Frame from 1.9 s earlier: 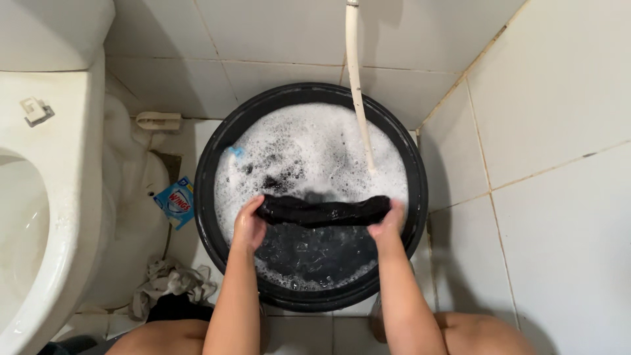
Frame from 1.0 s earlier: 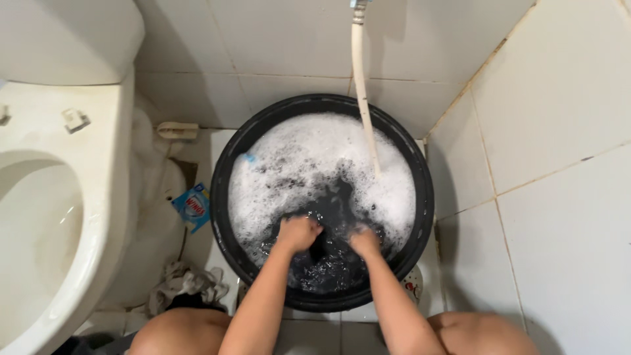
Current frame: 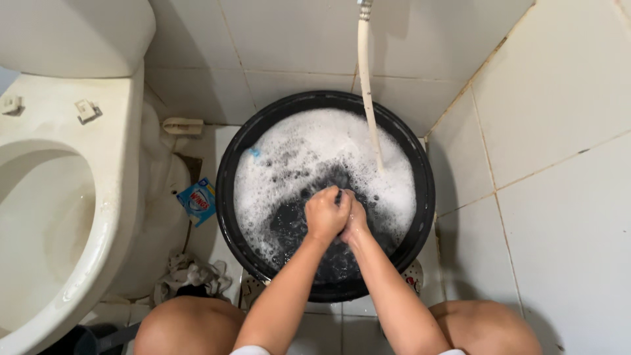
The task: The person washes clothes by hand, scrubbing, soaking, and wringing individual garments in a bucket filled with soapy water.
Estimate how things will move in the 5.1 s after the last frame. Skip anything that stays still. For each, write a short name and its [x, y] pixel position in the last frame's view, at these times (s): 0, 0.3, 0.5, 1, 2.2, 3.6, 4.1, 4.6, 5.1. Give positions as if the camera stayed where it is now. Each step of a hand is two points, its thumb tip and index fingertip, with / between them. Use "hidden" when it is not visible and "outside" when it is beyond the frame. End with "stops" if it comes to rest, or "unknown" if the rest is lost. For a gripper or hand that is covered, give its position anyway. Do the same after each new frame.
black sock: [338, 198] [334, 215] [325, 217] [333, 232] [338, 212] [338, 190] [339, 188] [309, 187] [136, 270]
left hand: [347, 192]/[339, 195] [330, 203]/[323, 200] [322, 226]/[318, 223] [328, 217]/[322, 220] [335, 190]/[327, 195] [356, 193]/[331, 172] [347, 182]/[342, 183] [293, 164]/[270, 159] [25, 322]/[2, 325]
right hand: [348, 192]/[336, 192] [343, 201]/[347, 200] [338, 220]/[337, 208] [348, 226]/[353, 225] [345, 190]/[336, 193] [361, 172]/[338, 175] [356, 185]/[340, 186] [331, 169]/[327, 168] [203, 194]/[206, 187]

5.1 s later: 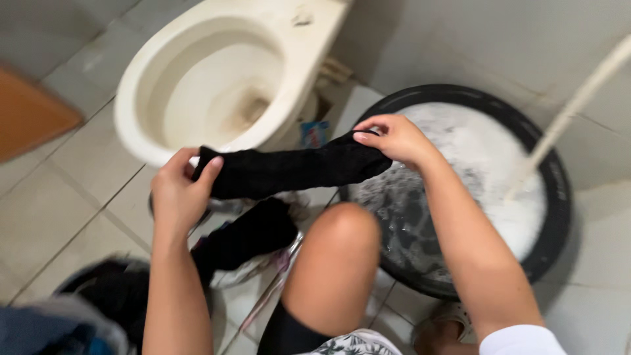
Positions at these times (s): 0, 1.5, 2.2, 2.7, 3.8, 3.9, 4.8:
black sock: [291, 169] [285, 216] stops
black sock: hidden hidden hidden [411, 181] [434, 208] [434, 204] [425, 225]
left hand: [217, 162]/[200, 156] [399, 235]/[409, 207] [389, 245]/[399, 245] [403, 182]/[408, 169] [448, 183]/[444, 193] [445, 183]/[439, 196] [431, 216]/[431, 202]
right hand: [359, 137]/[359, 133] [415, 247]/[428, 226] [408, 257]/[413, 250] [411, 239]/[422, 234] [458, 191]/[436, 190] [457, 186]/[438, 188] [449, 207]/[423, 211]

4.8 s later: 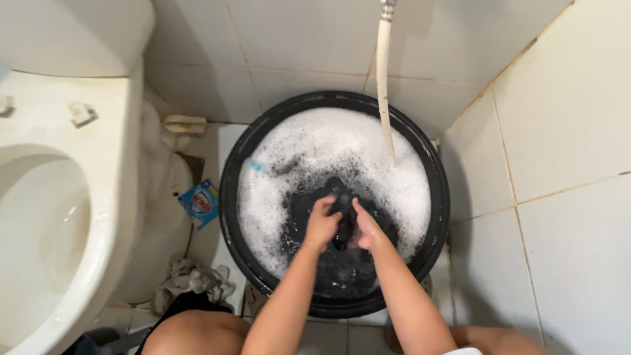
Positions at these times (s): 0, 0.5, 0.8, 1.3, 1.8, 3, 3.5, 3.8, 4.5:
black sock: [343, 223] [350, 180] [353, 185] [357, 189] [241, 185] [171, 316] [181, 313] [186, 311] [186, 311]
left hand: [340, 216]/[335, 202] [356, 187]/[348, 173] [363, 182]/[354, 187] [355, 182]/[346, 203] [209, 188]/[218, 175] [153, 337]/[146, 319] [275, 196]/[279, 169] [321, 181]/[292, 149] [338, 243]/[322, 217]
right hand: [353, 199]/[335, 212] [369, 157]/[353, 168] [361, 163]/[352, 167] [361, 175]/[354, 178] [264, 165]/[254, 169] [147, 311]/[157, 284] [327, 190]/[335, 172] [332, 188]/[341, 148] [344, 253]/[348, 231]

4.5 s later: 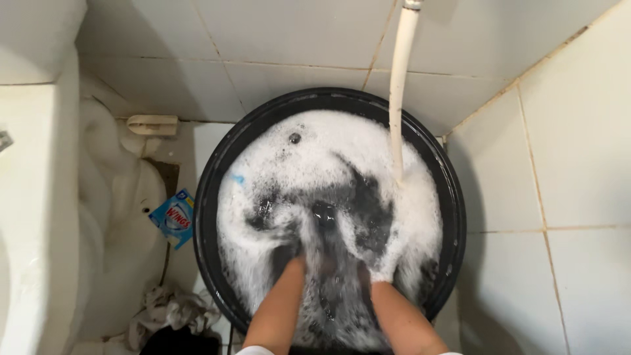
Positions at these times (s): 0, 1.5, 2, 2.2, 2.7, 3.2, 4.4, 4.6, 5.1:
black sock: hidden hidden [365, 265] [362, 267] [338, 241] [349, 241] [343, 293] [343, 293] hidden
left hand: [338, 250]/[321, 220] [299, 212]/[290, 191] [340, 282]/[337, 264] [343, 273]/[344, 249] [327, 227]/[337, 226] [331, 257]/[335, 247] [310, 226]/[308, 218] [248, 208]/[243, 201] [169, 214]/[169, 216]
right hand: [344, 260]/[348, 235] [340, 218]/[349, 216] [347, 264]/[351, 269] [361, 254]/[363, 260] [379, 231]/[386, 216] [369, 216]/[355, 208] [378, 209]/[327, 212] [347, 198]/[324, 201] [328, 222]/[314, 226]

